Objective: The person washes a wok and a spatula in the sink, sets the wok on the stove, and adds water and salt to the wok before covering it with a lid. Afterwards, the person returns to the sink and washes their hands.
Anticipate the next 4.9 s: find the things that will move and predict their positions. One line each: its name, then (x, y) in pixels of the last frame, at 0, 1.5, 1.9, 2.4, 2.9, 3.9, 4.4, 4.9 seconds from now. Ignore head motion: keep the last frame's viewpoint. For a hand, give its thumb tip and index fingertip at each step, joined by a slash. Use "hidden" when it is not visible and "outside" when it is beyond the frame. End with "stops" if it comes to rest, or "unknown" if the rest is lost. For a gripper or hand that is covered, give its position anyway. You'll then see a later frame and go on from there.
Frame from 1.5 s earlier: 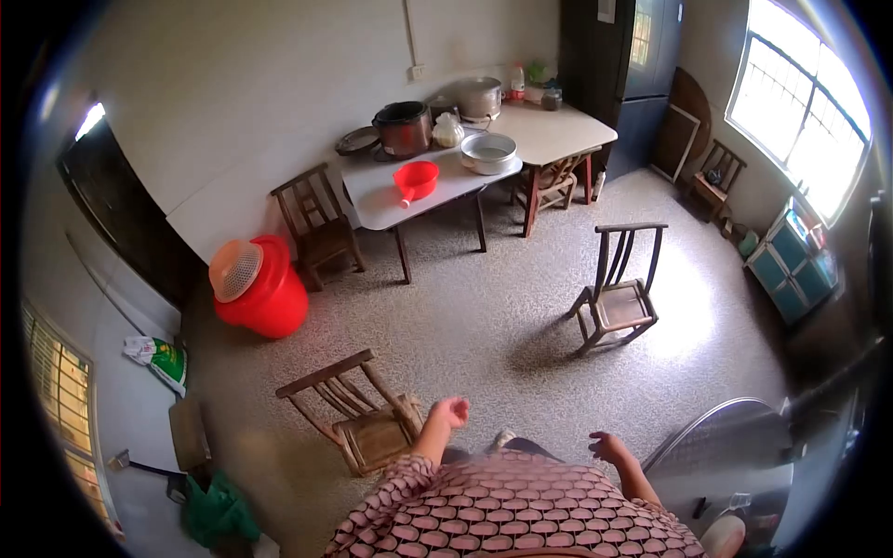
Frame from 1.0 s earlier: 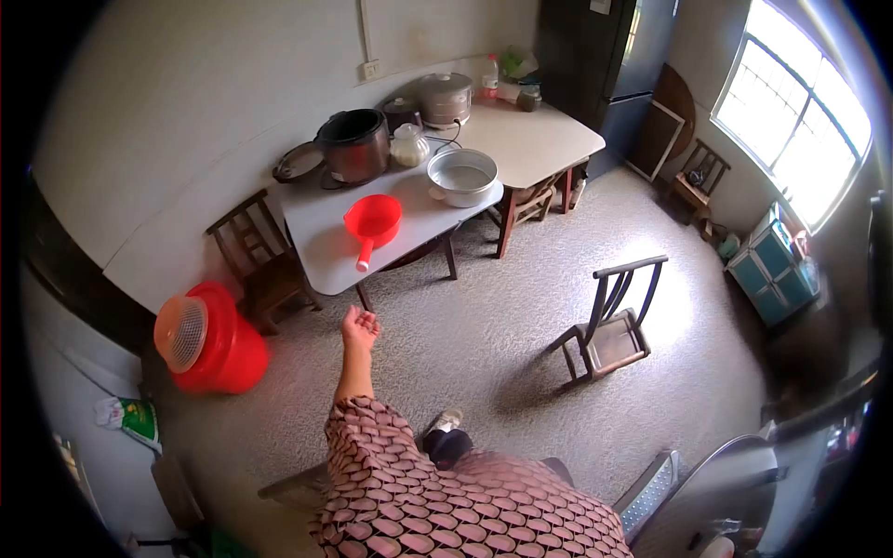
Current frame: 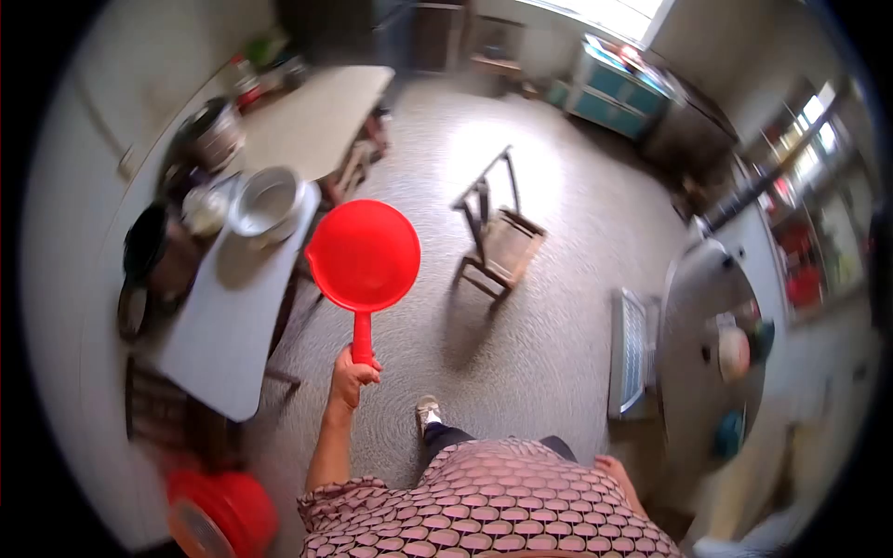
red plastic water ladle: (363, 261) (758, 503) (779, 500) (793, 495) (790, 516) hidden hidden hidden
left hand: (374, 374)/(371, 354) (745, 501)/(742, 501) (769, 501)/(766, 501) (784, 498)/(781, 499) (787, 492)/(786, 490) unknown
right hand: (596, 467)/(596, 457) outside (725, 534)/(722, 533) (783, 496)/(781, 493) (782, 517)/(780, 516) unknown

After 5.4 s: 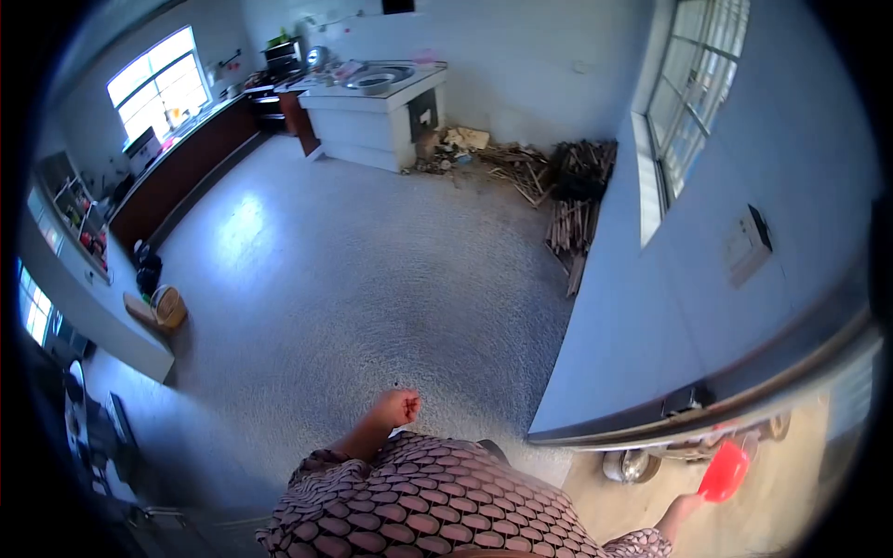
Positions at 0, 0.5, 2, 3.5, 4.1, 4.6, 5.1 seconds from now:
red plastic water ladle: (723, 473) hidden (301, 172) (263, 126) (227, 116) (198, 114) (186, 117)
left hand: (413, 392)/(415, 399) (305, 427)/(300, 431) (222, 249)/(227, 251) (227, 143)/(228, 144) (200, 155)/(201, 154) (204, 114)/(205, 114) (190, 117)/(191, 117)
right hand: (695, 492)/(699, 493) (577, 392)/(585, 390) (301, 174)/(303, 177) (260, 128)/(261, 130) (229, 116)/(230, 117) (204, 111)/(203, 114) (203, 111)/(203, 113)

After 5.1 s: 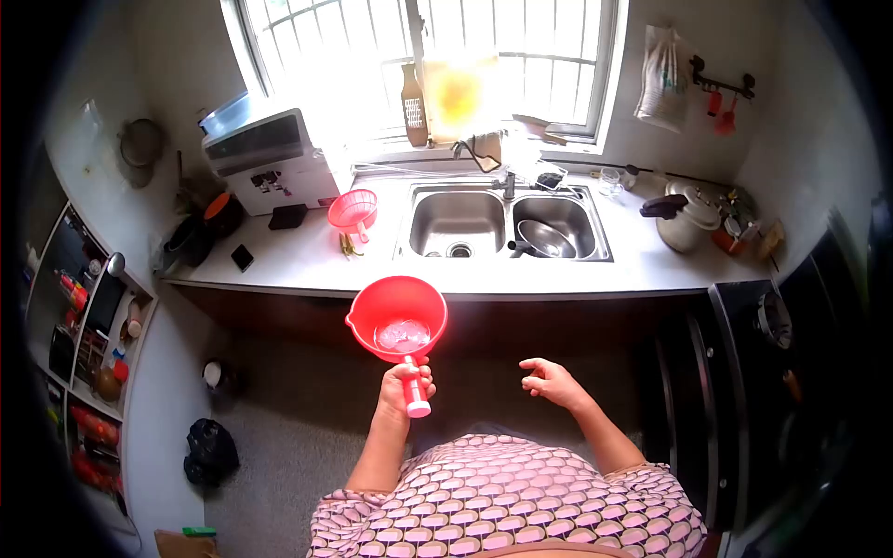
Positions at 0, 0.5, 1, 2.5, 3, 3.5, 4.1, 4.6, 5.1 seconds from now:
red plastic water ladle: (398, 322) (426, 205) (423, 194) (440, 182) stops
metal faucet lever: (508, 186) (508, 186) (508, 186) (489, 186) stops
left hand: (412, 368)/(424, 361) (422, 236)/(434, 236) (417, 231)/(417, 220) (425, 206)/(440, 207) stops
right hand: (524, 382)/(521, 368) (468, 264)/(471, 253) (467, 236)/(469, 229) (483, 189)/(483, 181) stops

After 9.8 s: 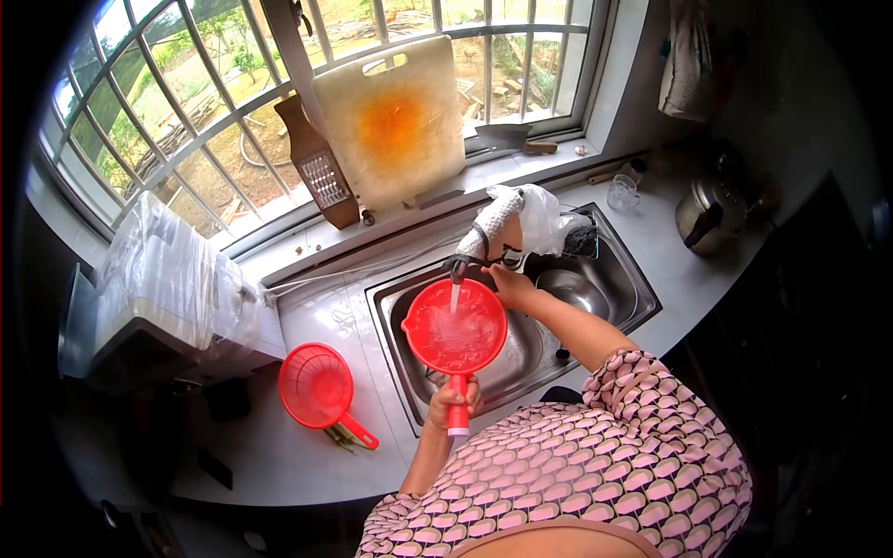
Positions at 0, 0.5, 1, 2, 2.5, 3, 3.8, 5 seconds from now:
red plastic water ladle: (455, 331) (453, 330) (452, 329) (457, 338) (476, 383) (620, 396) (812, 355) (843, 319)
metal spatula with wooden handle: hidden hidden hidden hidden hidden hidden (852, 403) (852, 377)
metal faucet lever: (491, 268) (490, 270) (491, 269) (502, 265) (522, 266) (522, 266) hidden hidden
left hand: (459, 398)/(474, 380) (457, 398)/(472, 379) (456, 399)/(472, 379) (458, 410)/(475, 390) (466, 459)/(489, 438) (559, 478)/(589, 460) (796, 383)/(798, 384) (837, 333)/(836, 338)
right hand: (484, 294)/(486, 270) (484, 294)/(486, 269) (485, 293)/(485, 270) (503, 285)/(496, 272) (599, 344)/(594, 323) (640, 487)/(644, 481) (685, 499)/(684, 500) (831, 408)/(832, 401)

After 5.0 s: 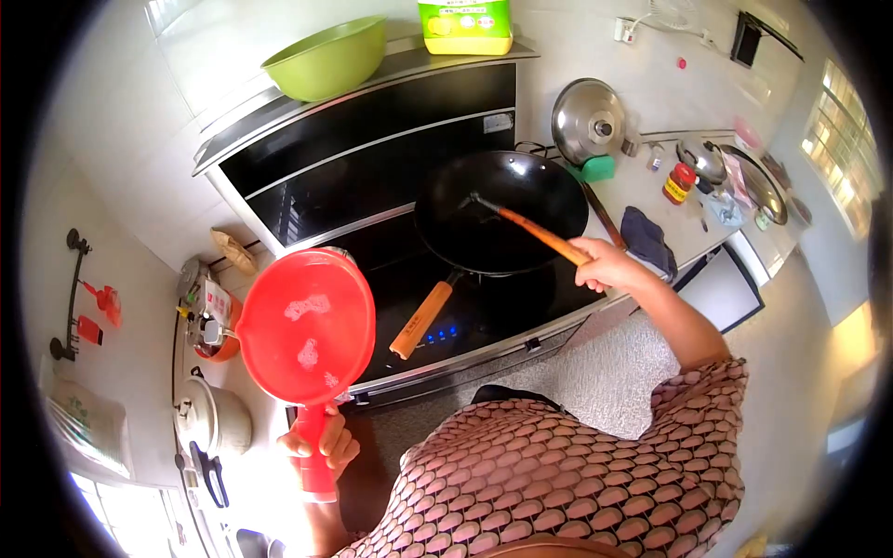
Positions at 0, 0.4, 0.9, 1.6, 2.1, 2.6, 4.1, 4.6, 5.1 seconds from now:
red plastic water ladle: (307, 332) (326, 327) (320, 329) (314, 310) (321, 304) (363, 252) (465, 201) (456, 190) (450, 173)
metal spatula with wooden handle: (530, 227) (568, 209) (553, 204) (538, 208) (535, 198) (682, 324) (692, 383) (689, 377) (687, 367)
left hand: (299, 447)/(330, 407) (321, 442)/(351, 400) (309, 426)/(340, 393) (292, 404)/(324, 374) (296, 393)/(332, 368) (323, 328)/(362, 312) (429, 213)/(447, 221) (423, 201)/(440, 211) (416, 188)/(439, 197)
right hand: (578, 275)/(566, 249) (612, 202)/(599, 188) (596, 209)/(581, 198) (583, 219)/(570, 204) (573, 245)/(569, 221) (664, 349)/(673, 336) (669, 409)/(676, 402) (665, 407)/(675, 398) (666, 398)/(675, 390)

